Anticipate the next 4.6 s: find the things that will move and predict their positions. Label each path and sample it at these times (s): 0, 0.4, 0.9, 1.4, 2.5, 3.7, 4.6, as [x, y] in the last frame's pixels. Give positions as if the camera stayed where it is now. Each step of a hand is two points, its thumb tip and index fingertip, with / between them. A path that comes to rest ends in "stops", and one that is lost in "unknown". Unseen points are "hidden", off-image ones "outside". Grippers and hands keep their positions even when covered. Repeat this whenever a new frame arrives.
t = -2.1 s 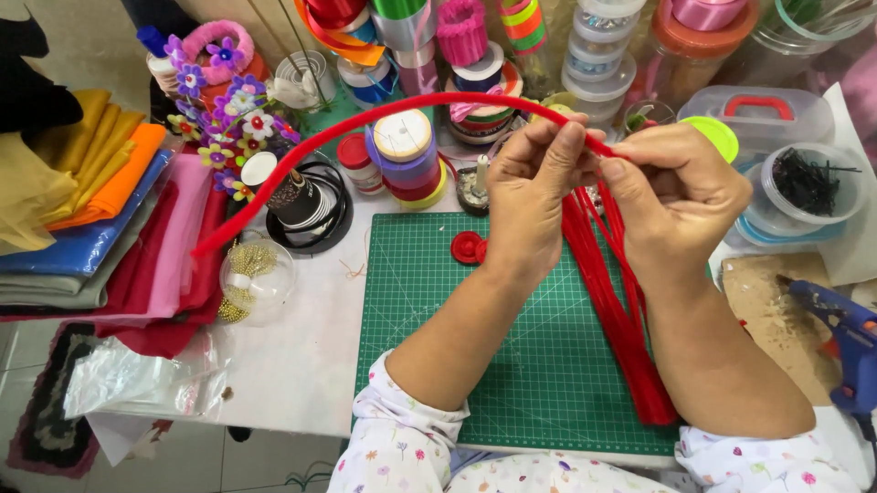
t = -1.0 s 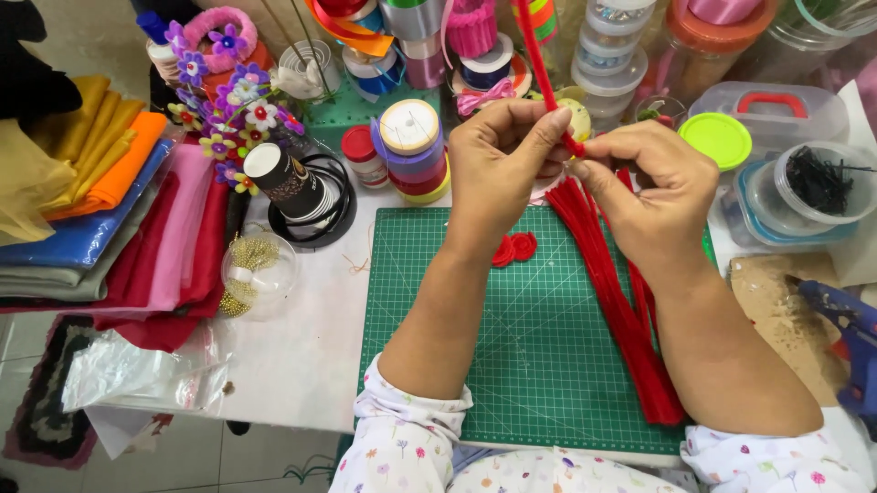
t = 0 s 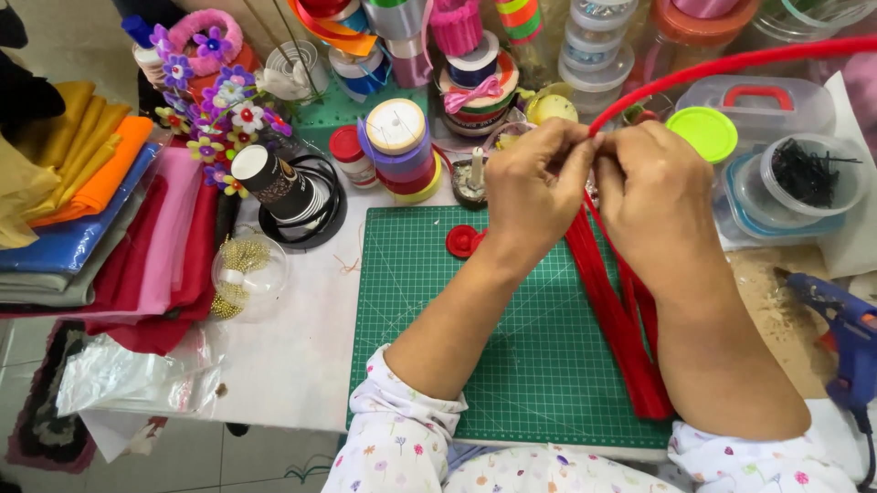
red pipe cleaner: [685, 75] [416, 76] [556, 83] [438, 94] [468, 70] [622, 80] [524, 81]
left hand: [590, 138]/[589, 149] [569, 120]/[561, 131] [584, 125]/[578, 127] [590, 120]/[577, 127] [573, 118]/[569, 124] [585, 125]/[587, 129] [575, 121]/[571, 123]
right hand: [601, 152]/[601, 149] [588, 132]/[594, 131] [590, 125]/[593, 141] [604, 123]/[607, 121] [601, 120]/[602, 126] [591, 125]/[590, 138] [585, 120]/[592, 132]

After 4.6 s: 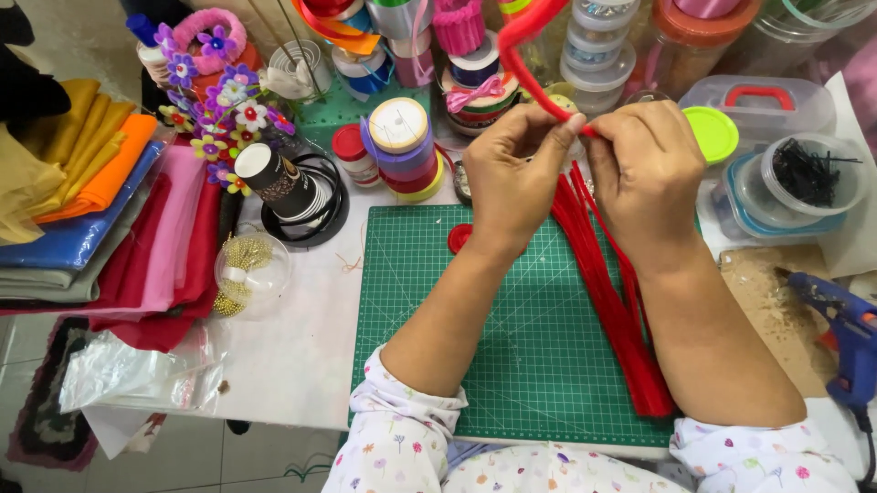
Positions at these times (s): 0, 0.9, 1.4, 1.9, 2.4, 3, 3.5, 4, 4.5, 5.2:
red pipe cleaner: [528, 79] [582, 109] [584, 166] [586, 145] [609, 127] [603, 135] [597, 126] [583, 158] [598, 123] [585, 145]
left hand: [578, 120]/[574, 121] [591, 164]/[587, 128] [583, 184]/[576, 82] [581, 145]/[533, 55] [601, 137]/[563, 87] [592, 132]/[540, 49] [583, 130]/[522, 75] [589, 159]/[554, 62] [576, 126]/[515, 66] [605, 154]/[559, 57]
right hand: [588, 118]/[595, 131] [583, 174]/[619, 185] [590, 163]/[594, 156] [596, 140]/[597, 136] [619, 124]/[622, 132] [618, 124]/[618, 122] [608, 128]/[610, 127] [588, 150]/[587, 157] [610, 123]/[613, 123] [590, 145]/[595, 152]

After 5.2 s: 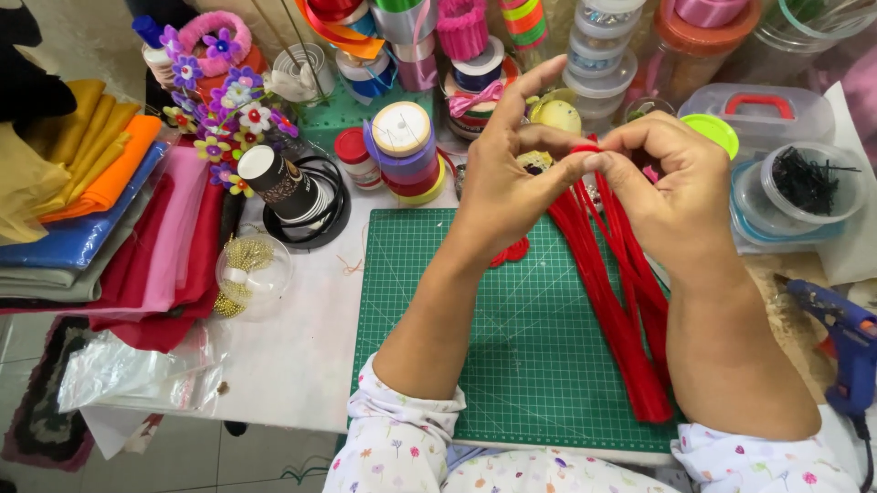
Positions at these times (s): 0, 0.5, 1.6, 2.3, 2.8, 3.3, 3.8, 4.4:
red pipe cleaner: [586, 149] [589, 168] [586, 151] [593, 132] [596, 151] [601, 138] [593, 140] [593, 137]
left hand: [606, 159]/[561, 62] [592, 173]/[563, 64] [595, 162]/[568, 74] [595, 140]/[553, 80] [601, 160]/[543, 50] [595, 139]/[538, 54] [603, 146]/[550, 56] [581, 130]/[507, 48]
right hand: [591, 150]/[596, 157] [604, 163]/[601, 162] [604, 142]/[596, 140] [609, 134]/[614, 135] [605, 151]/[606, 161] [613, 131]/[619, 131] [607, 138]/[608, 142] [610, 130]/[610, 128]

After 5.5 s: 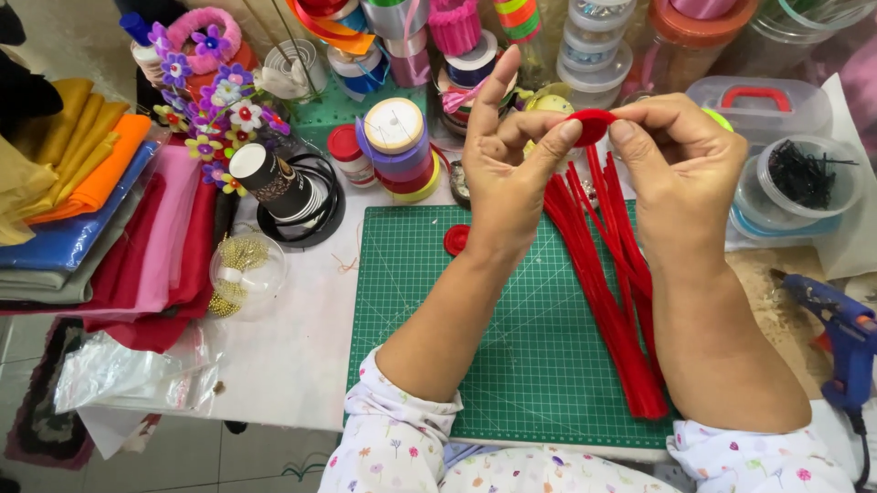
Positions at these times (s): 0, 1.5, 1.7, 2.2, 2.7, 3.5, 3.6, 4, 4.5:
red pipe cleaner: [591, 127] [597, 134] [599, 132] [586, 145] [591, 128] [583, 135] [587, 132] stops
left hand: [571, 127]/[510, 54] [579, 131]/[515, 54] [588, 131]/[534, 60] [581, 140]/[533, 44] [578, 130]/[521, 60] [569, 126]/[515, 49] [574, 125]/[517, 53] [571, 125]/[512, 65] [573, 124]/[522, 74]

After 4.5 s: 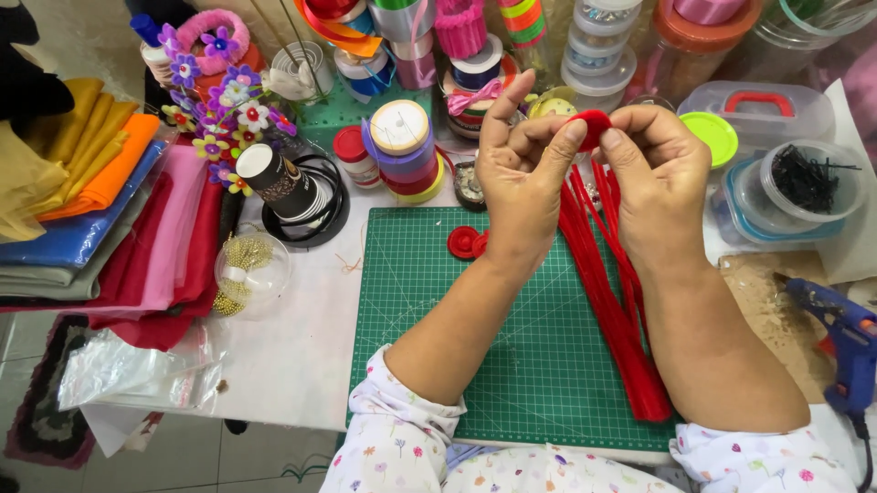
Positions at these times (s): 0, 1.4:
left hand: [578, 126]/[527, 77] [584, 131]/[588, 134]
right hand: [605, 130]/[607, 128] [590, 147]/[600, 141]

